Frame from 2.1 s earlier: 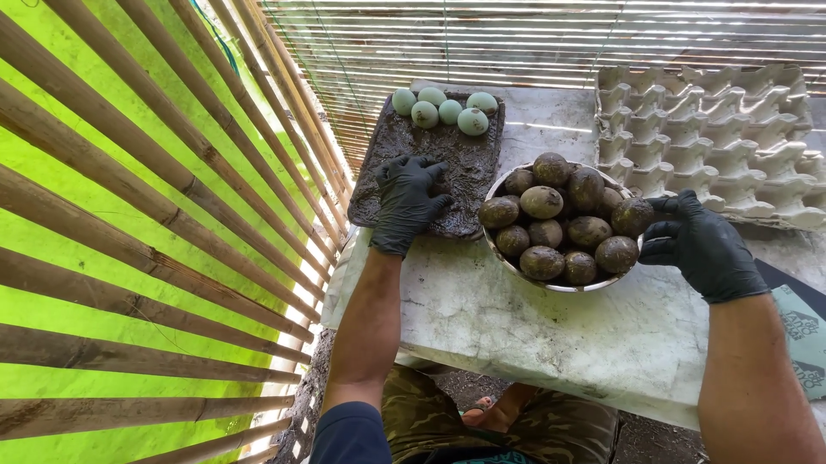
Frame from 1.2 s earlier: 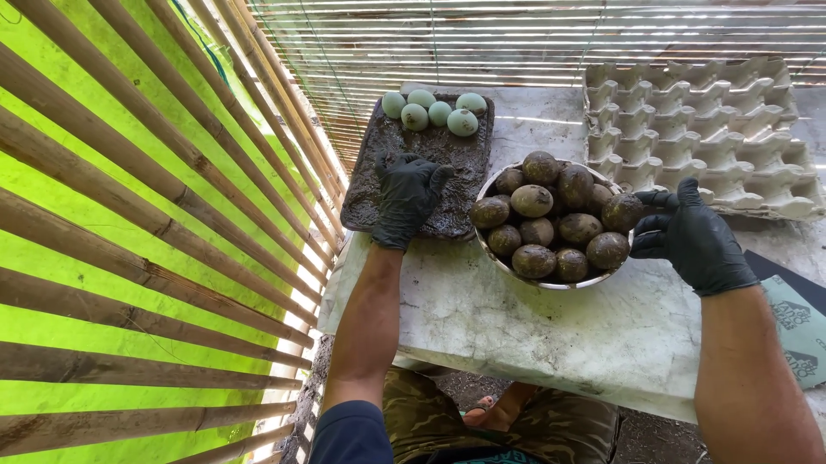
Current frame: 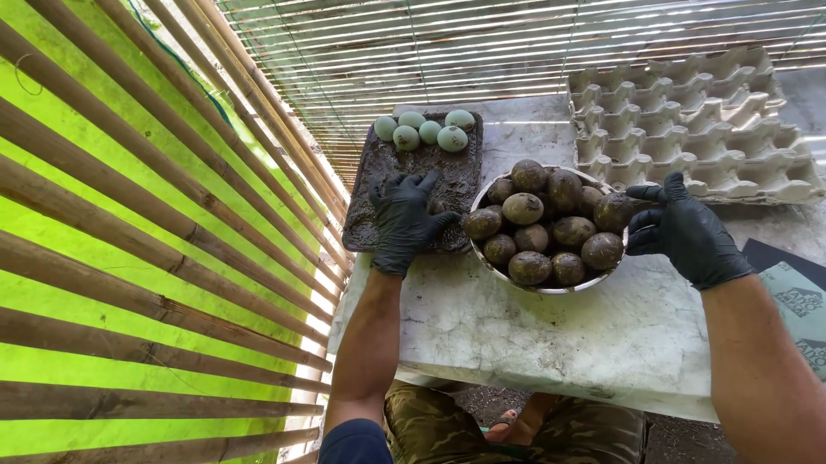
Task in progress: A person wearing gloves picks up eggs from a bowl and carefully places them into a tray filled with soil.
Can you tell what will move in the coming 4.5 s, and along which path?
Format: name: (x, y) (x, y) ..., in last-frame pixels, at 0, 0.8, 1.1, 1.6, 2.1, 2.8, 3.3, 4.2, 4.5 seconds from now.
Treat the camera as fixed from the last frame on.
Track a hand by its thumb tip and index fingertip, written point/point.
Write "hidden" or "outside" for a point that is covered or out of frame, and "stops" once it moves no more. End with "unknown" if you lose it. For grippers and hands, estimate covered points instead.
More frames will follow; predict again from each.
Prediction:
mud-coated egg: (424, 210) (409, 200) (413, 198) (391, 197) (383, 193) (389, 198) (399, 212) (419, 216) (419, 213)
left hand: (458, 217)/(436, 172) (378, 193)/(362, 151) (440, 209)/(403, 145) (393, 172)/(349, 153) (382, 178)/(348, 159) (392, 182)/(387, 182) (397, 200)/(388, 190) (438, 224)/(420, 222) (429, 217)/(414, 223)

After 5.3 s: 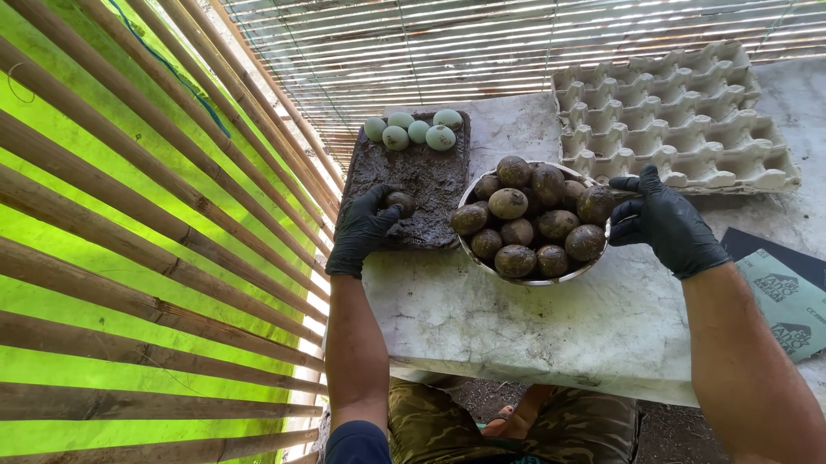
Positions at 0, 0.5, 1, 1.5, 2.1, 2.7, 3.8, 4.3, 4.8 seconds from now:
mud-coated egg: (400, 205) (421, 198) (535, 227) stops
duck egg: (440, 137) (440, 137) (440, 137) (440, 137) (440, 137) (440, 137) (445, 137) (437, 161) (428, 190)
left hand: (395, 209)/(402, 190) (416, 207)/(423, 177) (536, 239)/(548, 200) (542, 246)/(560, 212) (543, 239)/(556, 216) (402, 151)/(402, 131) (468, 145)/(463, 134) (455, 143)/(456, 148) (434, 165)/(414, 192)

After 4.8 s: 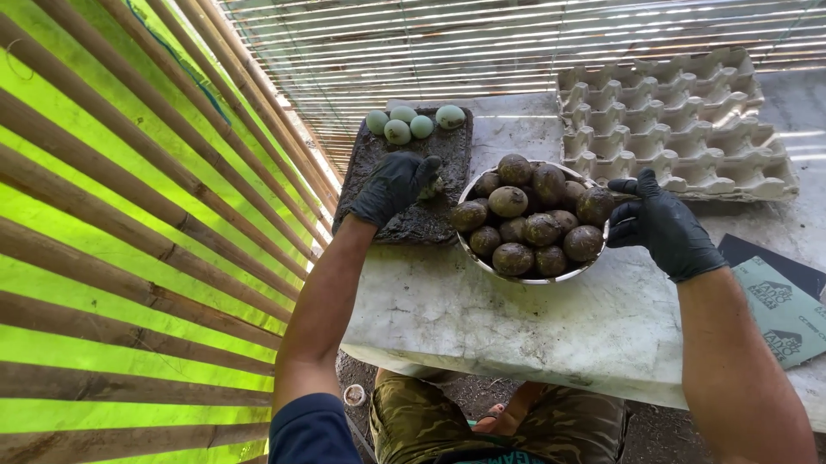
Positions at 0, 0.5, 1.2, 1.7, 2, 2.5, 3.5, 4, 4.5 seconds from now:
duck egg: (431, 186) hidden hidden (403, 198) (401, 198) (399, 194) (416, 175) (423, 160) (424, 182)
left hand: (437, 160)/(416, 188) (431, 211)/(420, 206) (392, 185)/(374, 191) (396, 212)/(418, 172) (406, 187)/(407, 202) (398, 199)/(401, 195) (420, 162)/(423, 167) (435, 140)/(431, 141) (433, 159)/(436, 158)

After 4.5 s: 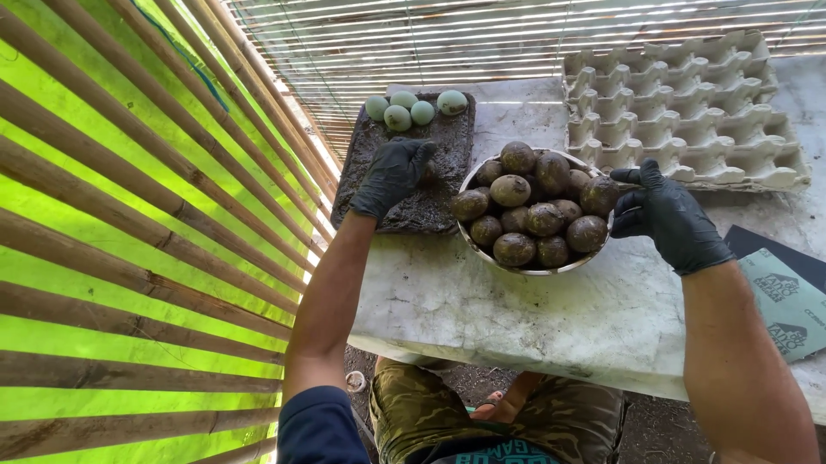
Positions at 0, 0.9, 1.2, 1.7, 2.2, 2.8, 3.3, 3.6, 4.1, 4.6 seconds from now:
duck egg: (425, 169) (419, 202) (410, 196) (396, 186) (385, 177) (379, 174) (407, 152) (402, 152) (413, 154) (423, 137)
left hand: (435, 146)/(437, 145) (423, 183)/(401, 206) (440, 205)/(437, 176) (371, 148)/(385, 132) (385, 175)/(384, 128) (358, 173)/(359, 159) (406, 137)/(384, 121) (403, 149)/(408, 153) (404, 144)/(415, 140) (416, 121)/(416, 122)

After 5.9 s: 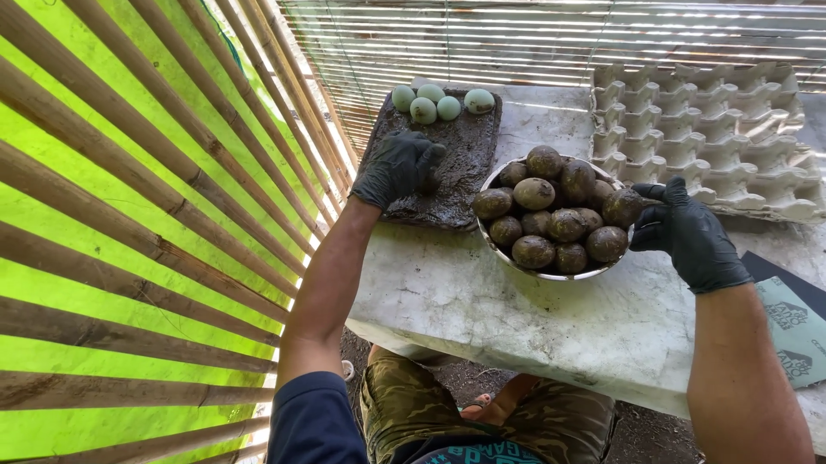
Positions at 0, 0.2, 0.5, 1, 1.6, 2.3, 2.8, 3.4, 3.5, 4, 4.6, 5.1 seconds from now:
duck egg: (427, 180) (421, 177) (412, 172) (399, 165) (408, 165) (393, 145) (408, 162) (420, 176) (426, 178) (430, 178) (426, 168) (475, 150)
left hand: (442, 147)/(431, 167) (449, 171)/(423, 192) (441, 192)/(418, 175) (380, 148)/(380, 129) (424, 183)/(408, 170) (388, 128)/(397, 120) (405, 138)/(414, 115) (427, 155)/(415, 175) (427, 156)/(434, 153) (428, 192)/(444, 170) (430, 179)/(430, 168) (478, 165)/(488, 136)

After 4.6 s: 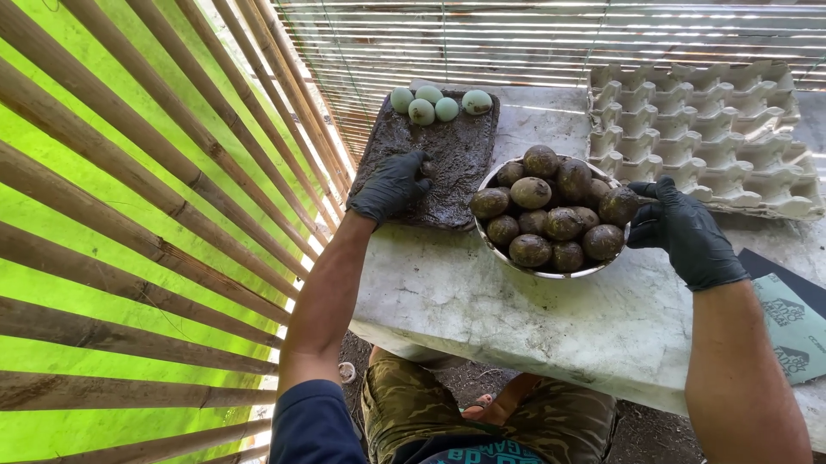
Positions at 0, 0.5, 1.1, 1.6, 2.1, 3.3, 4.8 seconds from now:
duck egg: (423, 169) (472, 150) (603, 189) (602, 198) (602, 201) (612, 210) (599, 210)
left hand: (427, 180)/(428, 169) (474, 165)/(484, 136) (611, 208)/(608, 185) (615, 213)/(602, 196) (607, 220)/(608, 195) (636, 209)/(634, 212) (425, 117)/(433, 91)

